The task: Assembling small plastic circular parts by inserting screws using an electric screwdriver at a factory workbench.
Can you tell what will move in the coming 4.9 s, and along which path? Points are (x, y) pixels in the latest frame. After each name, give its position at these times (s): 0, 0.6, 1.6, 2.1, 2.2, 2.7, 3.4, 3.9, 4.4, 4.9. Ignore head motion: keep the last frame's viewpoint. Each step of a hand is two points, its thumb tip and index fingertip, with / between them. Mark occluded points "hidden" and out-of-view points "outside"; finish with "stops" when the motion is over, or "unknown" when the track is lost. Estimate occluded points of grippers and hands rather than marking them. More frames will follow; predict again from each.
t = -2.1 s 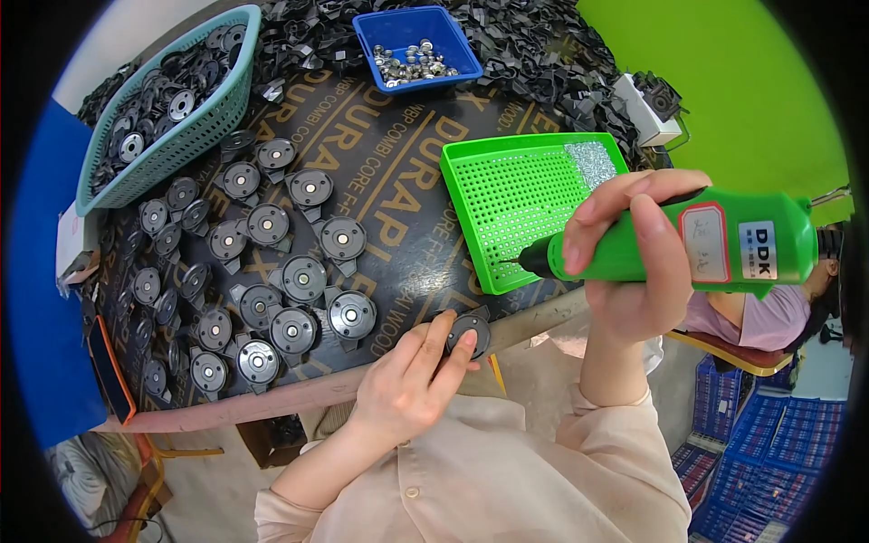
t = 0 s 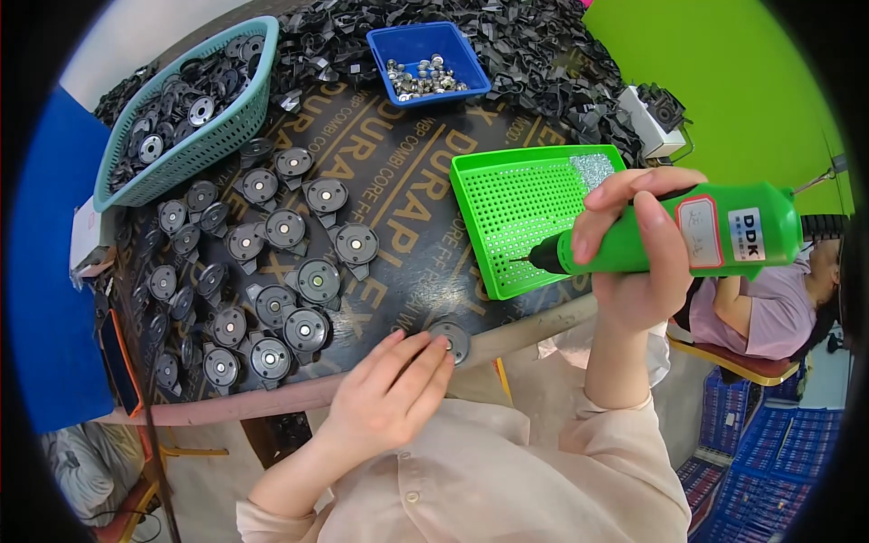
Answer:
green electric screwdriver: (672, 233) (689, 362) (672, 251) (665, 251) (668, 252) (613, 396) (630, 391) (659, 226) (693, 312) (625, 419)
left hand: (430, 383)/(441, 358) (460, 371)/(457, 349) (456, 366)/(454, 346) (456, 367)/(453, 346) (456, 368)/(452, 346) (461, 367)/(452, 345) (455, 368)/(451, 349) (460, 367)/(453, 348) (460, 370)/(457, 336) (457, 368)/(456, 334)
right hand: (653, 201)/(639, 173) (730, 355)/(733, 297) (665, 220)/(660, 189) (658, 217)/(639, 191) (667, 220)/(657, 190) (597, 425)/(612, 356) (622, 405)/(627, 339) (652, 191)/(635, 165) (740, 294)/(729, 242) (591, 456)/(611, 391)

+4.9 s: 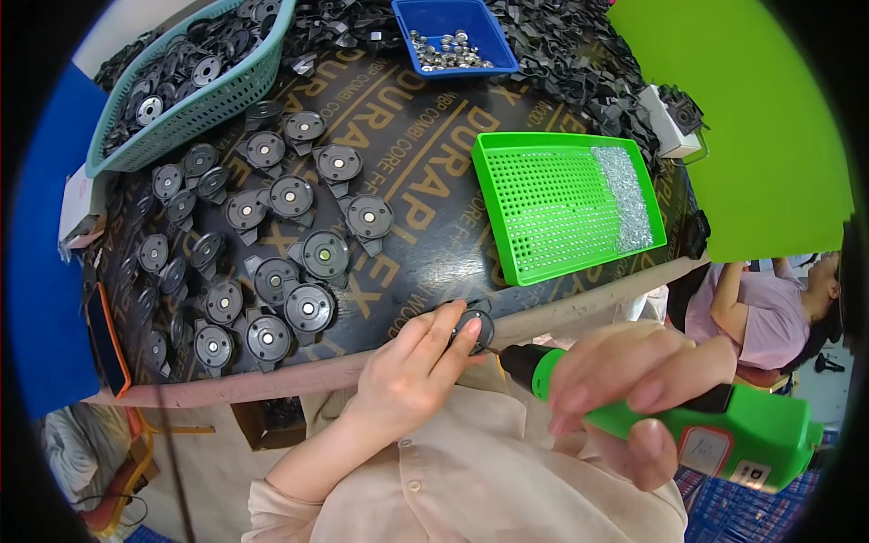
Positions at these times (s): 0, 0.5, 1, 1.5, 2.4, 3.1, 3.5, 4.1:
green electric screwdriver: (665, 414) (723, 385) (723, 269) (706, 251) (688, 360) (711, 278) (699, 269) (672, 386)
round black plastic part: (471, 330) (367, 413) hidden hidden hidden hidden hidden hidden
round black plastic part: (368, 217) (368, 217) (362, 221) (465, 325) stops
left hand: (464, 354)/(468, 319) (383, 440)/(368, 400) (374, 264)/(393, 210) (449, 354)/(465, 336) (459, 356)/(475, 333) (464, 351)/(471, 326) (462, 352)/(471, 324) (470, 349)/(467, 329)
right hand: (631, 452)/(652, 386) (763, 406)/(770, 357) (731, 239)/(726, 207) (701, 223)/(691, 192) (681, 374)/(691, 313) (734, 263)/(722, 218) (699, 234)/(684, 202) (677, 427)/(693, 352)

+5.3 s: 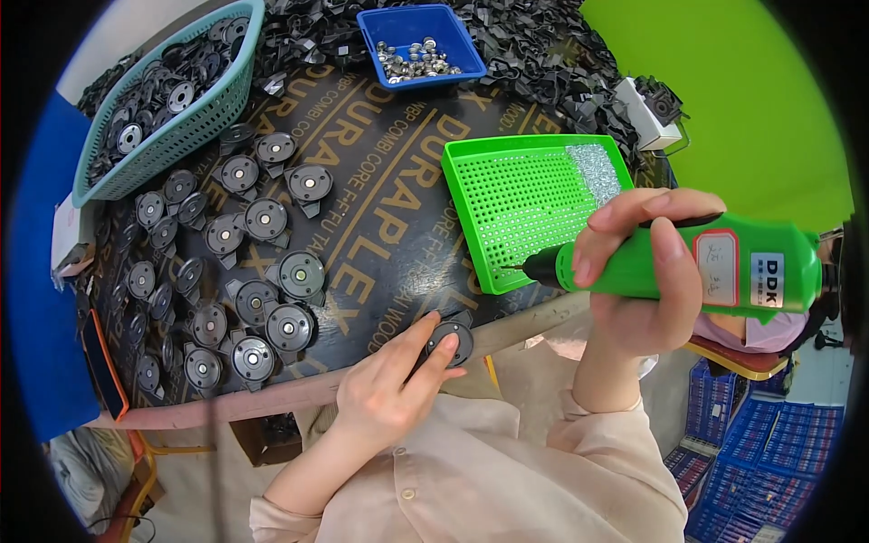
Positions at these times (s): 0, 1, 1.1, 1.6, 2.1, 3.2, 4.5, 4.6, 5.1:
green electric screwdriver: (679, 263) (654, 415) (652, 420) (631, 425) (624, 406) (706, 362) (679, 237) (681, 237) (687, 377)
round black part with greenish center: (300, 274) (300, 274) (300, 274) (300, 274) (300, 274) (300, 274) (451, 347) stops
left hand: (454, 368)/(452, 338) (453, 362)/(451, 334) (452, 363)/(450, 334) (450, 362)/(448, 334) (454, 362)/(447, 338) (326, 362)/(298, 313) (444, 353)/(450, 323) (440, 358)/(446, 330) (451, 367)/(456, 343)
right hand: (675, 234)/(654, 192) (645, 456)/(670, 395) (645, 464)/(667, 401) (596, 468)/(621, 409) (606, 458)/(621, 381) (752, 373)/(755, 314) (663, 202)/(648, 173) (664, 202)/(650, 173) (702, 409)/(714, 343)

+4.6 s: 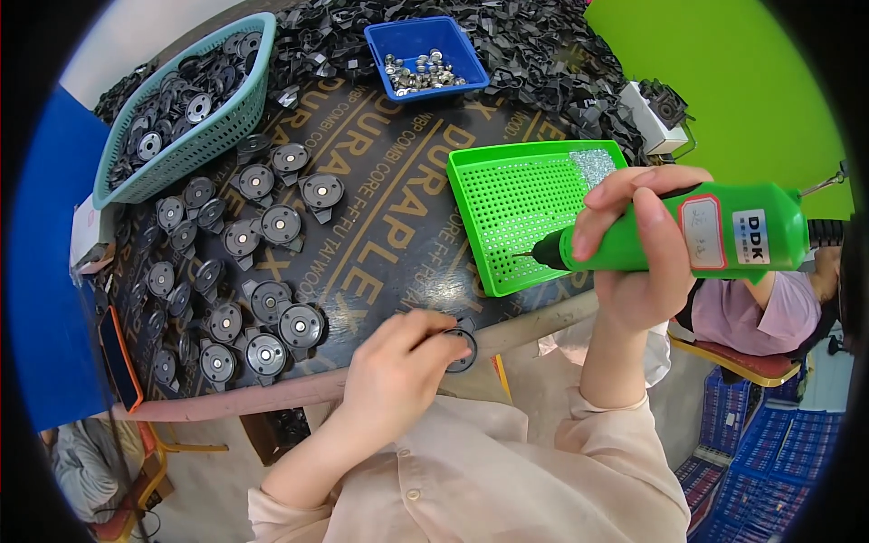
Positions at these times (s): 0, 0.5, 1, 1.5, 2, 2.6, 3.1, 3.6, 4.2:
green electric screwdriver: (675, 233) (675, 372) (640, 384) (658, 365) (626, 380) (673, 266) (704, 328) (617, 397) (691, 298)
left hand: (446, 359)/(452, 332) (457, 368)/(460, 344) (460, 367)/(465, 343) (452, 365)/(459, 345) (448, 359)/(457, 345) (457, 370)/(463, 345) (460, 369)/(466, 344) (461, 365)/(454, 346) (459, 365)/(462, 344)
right hand: (656, 199)/(641, 172) (692, 405)/(702, 336) (587, 426)/(602, 367) (665, 380)/(670, 321) (562, 406)/(580, 339) (664, 238)/(650, 206) (743, 318)/(745, 263) (612, 449)/(629, 375) (720, 276)/(704, 231)

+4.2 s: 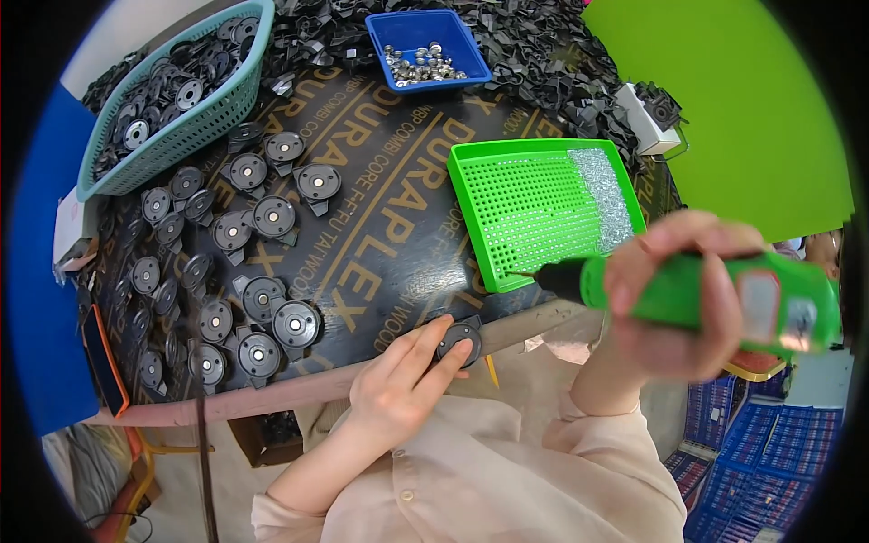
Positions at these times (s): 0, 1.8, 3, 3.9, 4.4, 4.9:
green electric screwdriver: (697, 295) (650, 412) (717, 290) (698, 270) (642, 375) (704, 319)
round black plastic part: (296, 323) (296, 323) (309, 319) (448, 347) stops
left hand: (457, 362)/(461, 341) (444, 366)/(458, 339) (316, 367)/(311, 328) (446, 368)/(449, 344) stops
right hand: (724, 275)/(709, 232) (631, 449)/(650, 393) (757, 287)/(754, 241) (740, 257)/(726, 217) (635, 400)/(647, 341) (721, 319)/(724, 268)

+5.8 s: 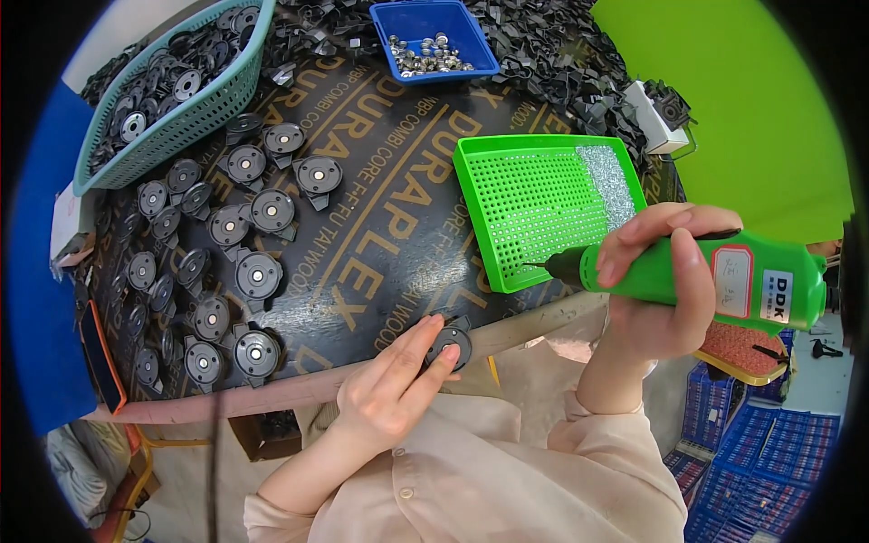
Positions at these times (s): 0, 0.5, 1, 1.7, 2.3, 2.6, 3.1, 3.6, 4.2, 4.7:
green electric screwdriver: (693, 274) (664, 408) (623, 420) (711, 334) (696, 281) (690, 278) (659, 421) (627, 452) (703, 364) (711, 253)
round black plastic part: (257, 353) (257, 353) (257, 353) (257, 353) (257, 353) (257, 353) (257, 353) (257, 353) (257, 353) (360, 357)
left hand: (448, 365)/(448, 347) (451, 364)/(448, 347) (452, 363)/(445, 350) (447, 364)/(451, 344) (439, 366)/(448, 347) (440, 367)/(448, 343) (439, 361)/(448, 338) (442, 363)/(446, 339) (267, 388)/(235, 383) (361, 372)/(336, 355)
right hand: (690, 239)/(686, 217) (698, 452)/(720, 383) (626, 467)/(640, 396) (740, 341)/(738, 292) (684, 247)/(686, 222) (688, 247)/(677, 216) (652, 473)/(677, 410) (597, 488)/(635, 432) (747, 380)/(754, 320) (724, 228)/(715, 190)

